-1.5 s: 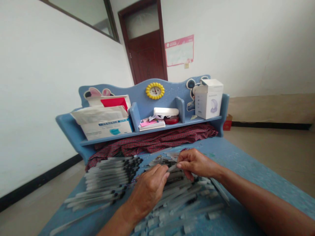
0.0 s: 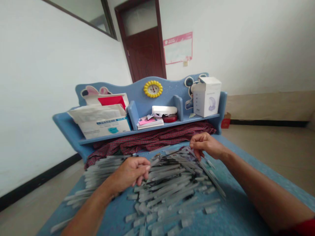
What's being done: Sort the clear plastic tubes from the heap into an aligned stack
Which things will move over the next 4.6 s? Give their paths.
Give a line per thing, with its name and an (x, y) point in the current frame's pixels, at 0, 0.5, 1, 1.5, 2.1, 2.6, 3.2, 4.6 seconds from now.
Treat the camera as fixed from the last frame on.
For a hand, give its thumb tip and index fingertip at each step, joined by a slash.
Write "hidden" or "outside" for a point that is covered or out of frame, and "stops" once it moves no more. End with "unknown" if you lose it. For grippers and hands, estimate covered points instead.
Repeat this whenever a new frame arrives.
clear plastic tube: (154, 163) (147, 162) (161, 142) hidden hidden hidden hidden hidden
left hand: (153, 168)/(151, 172) (150, 150)/(149, 150) (153, 123)/(154, 125) (176, 172)/(176, 176) (139, 177)/(140, 179) (92, 214)/(102, 207) (123, 184)/(126, 183) (168, 180)/(170, 181)
right hand: (189, 147)/(193, 151) (180, 159)/(188, 163) (160, 160)/(171, 172) (194, 159)/(201, 163) (190, 155)/(199, 162) (177, 161)/(184, 167) (182, 150)/(190, 158) (176, 173)/(182, 174)

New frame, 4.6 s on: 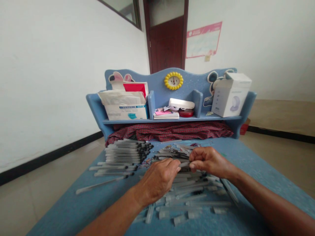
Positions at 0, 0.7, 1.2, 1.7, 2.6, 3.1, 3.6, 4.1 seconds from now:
clear plastic tube: (183, 165) (183, 164) (183, 165) (183, 165) (182, 164) (184, 163) (153, 142) (174, 152)
left hand: (179, 169)/(180, 170) (178, 168)/(180, 171) (177, 168)/(179, 171) (177, 169)/(178, 171) (176, 167)/(178, 168) (178, 167)/(181, 168) (154, 145)/(155, 146) (174, 138)/(174, 139)
right hand: (188, 164)/(193, 167) (188, 162)/(194, 170) (188, 164)/(192, 167) (187, 163)/(191, 168) (203, 165)/(204, 163) (189, 162)/(198, 170) (201, 143)/(206, 151) (180, 170)/(188, 178)

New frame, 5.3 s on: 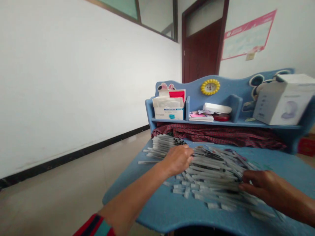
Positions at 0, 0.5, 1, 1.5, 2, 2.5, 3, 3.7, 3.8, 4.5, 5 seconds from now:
clear plastic tube: hidden hidden hidden (216, 150) (215, 150) (215, 150) (215, 150) (216, 152) (217, 153) (215, 142) (211, 140)
left hand: (190, 159)/(190, 159) (152, 161)/(154, 165) (206, 149)/(207, 151) (210, 152)/(208, 155) (209, 152)/(207, 154) (209, 151)/(207, 155) (209, 152)/(207, 154) (210, 153)/(208, 157) (210, 154)/(207, 158) (213, 148)/(212, 151) (215, 141)/(216, 141)

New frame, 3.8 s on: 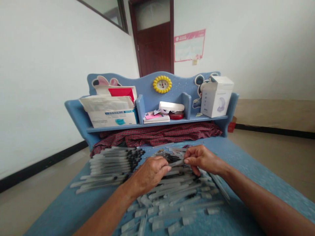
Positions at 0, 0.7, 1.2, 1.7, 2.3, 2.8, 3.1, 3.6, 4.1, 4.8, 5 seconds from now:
clear plastic tube: (176, 163) (172, 152) (166, 152) (172, 150) (173, 160) (144, 152) (161, 151) (169, 136) (165, 137) hidden hidden
left hand: (169, 167)/(167, 173) (170, 160)/(170, 164) (170, 154)/(171, 152) (172, 157)/(174, 158) (169, 167)/(170, 170) (152, 147)/(151, 150) (167, 144)/(165, 144) (170, 119)/(168, 122) (165, 140)/(162, 144) (166, 173)/(167, 172) (158, 175)/(160, 170)
right hand: (184, 161)/(186, 162) (191, 170)/(191, 169) (167, 178)/(181, 191) (176, 157)/(179, 169) (186, 147)/(190, 156) (184, 150)/(190, 158) (173, 166)/(179, 174) (169, 142)/(176, 158) (202, 183)/(211, 192) (185, 171)/(190, 175) (178, 166)/(184, 173)

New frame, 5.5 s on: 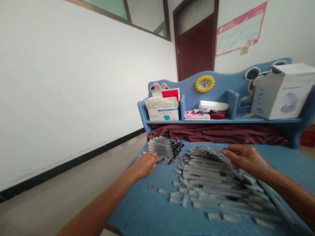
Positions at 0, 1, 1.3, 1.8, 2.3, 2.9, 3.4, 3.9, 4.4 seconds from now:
left hand: (154, 166)/(158, 166) (210, 156)/(211, 158) (209, 157)/(211, 160) (209, 157)/(210, 162) (210, 155)/(210, 159) (208, 156)/(208, 159) (207, 157)/(208, 159) (208, 158)/(208, 164) (209, 159)/(206, 167)
right hand: (222, 151)/(227, 162) (225, 147)/(229, 161) (223, 151)/(229, 161) (224, 156)/(226, 160) (225, 153)/(231, 163) (223, 155)/(224, 156) (222, 153)/(223, 157) (223, 158)/(225, 159) (223, 157)/(227, 160)

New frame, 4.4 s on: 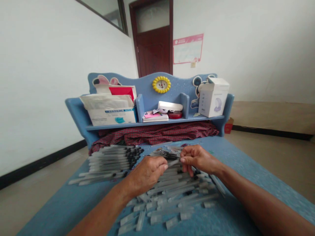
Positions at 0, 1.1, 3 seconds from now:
clear plastic tube: (173, 163) (169, 161) (152, 120)
left hand: (166, 167)/(165, 176) (165, 166)/(165, 173) (151, 121)/(148, 126)
right hand: (179, 160)/(183, 162) (181, 159)/(183, 162) (191, 174)/(197, 181)

